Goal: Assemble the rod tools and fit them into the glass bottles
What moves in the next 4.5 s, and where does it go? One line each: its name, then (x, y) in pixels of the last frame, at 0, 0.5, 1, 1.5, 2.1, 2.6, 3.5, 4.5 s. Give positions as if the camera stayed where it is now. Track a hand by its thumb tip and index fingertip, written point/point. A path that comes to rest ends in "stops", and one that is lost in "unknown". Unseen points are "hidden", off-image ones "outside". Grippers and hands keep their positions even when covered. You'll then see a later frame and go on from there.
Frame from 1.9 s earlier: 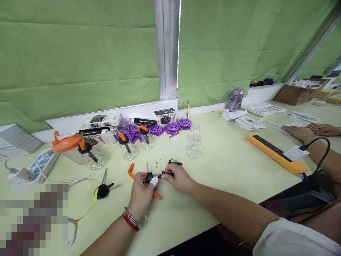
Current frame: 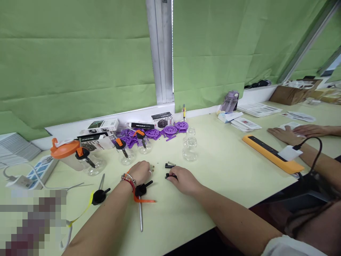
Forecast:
small metal spring: hidden hidden hidden hidden hidden (165, 175) (169, 162) (169, 163)
left hand: (147, 173)/(148, 174) (147, 168)/(147, 171) (150, 164)/(150, 166) (160, 166)/(160, 167) (162, 177)/(164, 180) (158, 176)/(160, 179) (166, 162)/(166, 165) (161, 166)/(165, 169)
right hand: (169, 177)/(171, 178) (169, 177)/(170, 179) (169, 177)/(170, 178) (169, 176)/(170, 178) (171, 176)/(171, 178) (174, 176)/(174, 177) (173, 160)/(171, 160) (172, 161)/(167, 161)

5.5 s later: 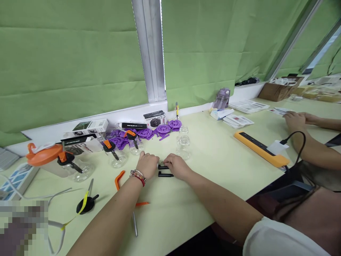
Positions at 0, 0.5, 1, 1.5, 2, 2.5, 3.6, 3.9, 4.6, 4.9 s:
black pump head with metal spout: (135, 194) (135, 194) (135, 194) (135, 194) (135, 194) (132, 194) (132, 196) (134, 199) (141, 207) (139, 206)
orange lever: (141, 204) (141, 204) (141, 204) (141, 204) (141, 204) (135, 207) (139, 212) (132, 230) (128, 215) (125, 213)
thin metal pin: hidden hidden hidden hidden hidden hidden (137, 191) (138, 193) (142, 198) hidden
left hand: (153, 164)/(156, 168) (157, 160)/(159, 164) (154, 159)/(157, 162) (158, 158)/(160, 162) (148, 159)/(156, 160) (121, 193)/(128, 183) (131, 205)/(130, 203) (134, 206)/(132, 194) (133, 219)/(134, 191) (131, 218)/(131, 191)
right hand: (166, 163)/(163, 165) (167, 163)/(163, 166) (167, 163)/(163, 166) (171, 161)/(169, 163) (169, 163)/(167, 165) (161, 180)/(157, 167) (138, 192)/(139, 199) (140, 200)/(146, 205) (135, 192)/(143, 191) (133, 198)/(144, 199)

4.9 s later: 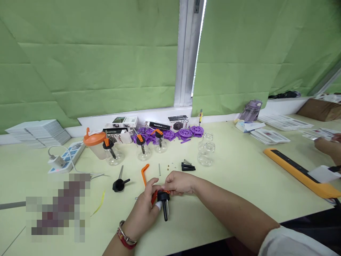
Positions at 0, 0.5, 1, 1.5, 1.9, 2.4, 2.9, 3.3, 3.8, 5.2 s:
black pump head with metal spout: (163, 196) (161, 193) (158, 186) (140, 177) (135, 170) (130, 171) (131, 172) (137, 173) (170, 150) (120, 184)
orange lever: (155, 198) (149, 210) (145, 202) (131, 197) (133, 186) (133, 184) (134, 184) (143, 186) (135, 169) (138, 172)
thin metal pin: hidden hidden hidden (160, 179) (155, 170) stops
left hand: (157, 204)/(159, 180) (163, 196)/(159, 184) (155, 191)/(157, 184) (138, 185)/(142, 173) (135, 176)/(133, 168) (132, 176)/(128, 171) (132, 177)/(128, 171) (142, 178)/(135, 169) (138, 171)/(139, 162) unknown
right hand: (160, 187)/(169, 191) (165, 180)/(163, 189) (163, 188)/(163, 189) (166, 182)/(165, 186) (160, 175)/(157, 172) (153, 176)/(153, 175) (153, 174)/(149, 173) (148, 163)/(146, 170) (175, 151)/(174, 152) (157, 187)/(150, 186)

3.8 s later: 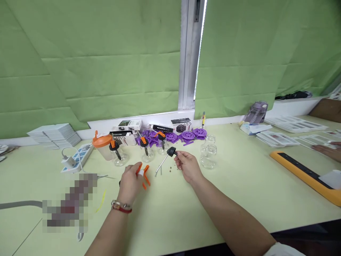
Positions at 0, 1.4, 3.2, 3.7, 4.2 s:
black pump head with metal spout: (172, 151) (125, 182) stops
black pump head with orange lever and brass-tipped spout: (161, 137) (161, 137) (152, 176) (145, 197) (153, 201)
clear glass bottle: (163, 148) (163, 148) (170, 177) (168, 197) (176, 204)
black plastic pump tube: (163, 145) (163, 145) (170, 177) (167, 196) (174, 201)
right hand: (176, 153)/(175, 153) (159, 186)/(152, 186) (176, 169)/(175, 169) (179, 212)/(173, 186) (180, 190)/(172, 187)

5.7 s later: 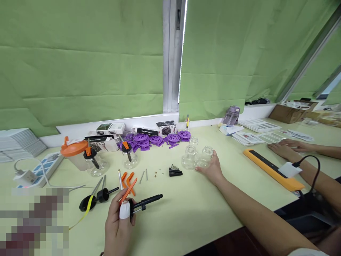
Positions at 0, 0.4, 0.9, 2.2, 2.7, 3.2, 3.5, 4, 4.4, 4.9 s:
black pump head with orange lever and brass-tipped spout: (130, 208) (131, 206) (135, 203) (152, 185) (151, 185) (151, 184) (150, 184) (151, 186) (148, 196) (146, 195)
clear glass bottle: (203, 156) (196, 153) stops
black plastic pump tube: (152, 200) (153, 198) (157, 198) (163, 184) (164, 183) (164, 182) (164, 182) (168, 185) (167, 195) (167, 195)
left hand: (129, 202)/(128, 189) (132, 201)/(129, 189) (136, 196)/(129, 183) (158, 179)/(155, 187) (156, 176)/(154, 186) (156, 175)/(155, 185) (155, 176)/(154, 185) (157, 179)/(156, 186) (156, 188)/(152, 195) (152, 186)/(150, 196)

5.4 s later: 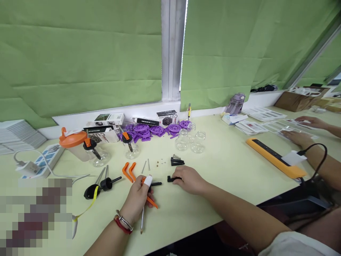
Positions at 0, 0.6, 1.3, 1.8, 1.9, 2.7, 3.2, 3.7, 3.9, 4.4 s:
black pump head with orange lever and brass-tipped spout: (147, 183) (155, 184) (147, 186) (140, 187) stops
black plastic pump tube: (173, 178) (172, 173) (177, 170) (170, 169) (168, 169) (173, 169) stops
small metal spring: hidden hidden (167, 172) (154, 160) (147, 157) (138, 160) stops
left hand: (152, 176)/(151, 184) (154, 179)/(150, 179) (160, 172)/(163, 176) (149, 165)/(153, 164) (143, 162)/(147, 160) (135, 165)/(138, 161) stops
right hand: (174, 181)/(172, 182) (173, 173)/(171, 176) (178, 171)/(176, 172) (172, 171)/(173, 171) (170, 170)/(171, 172) (154, 163)/(153, 164) (151, 166)/(150, 167) (151, 166)/(149, 169) (150, 167)/(150, 169) (176, 155)/(175, 158)

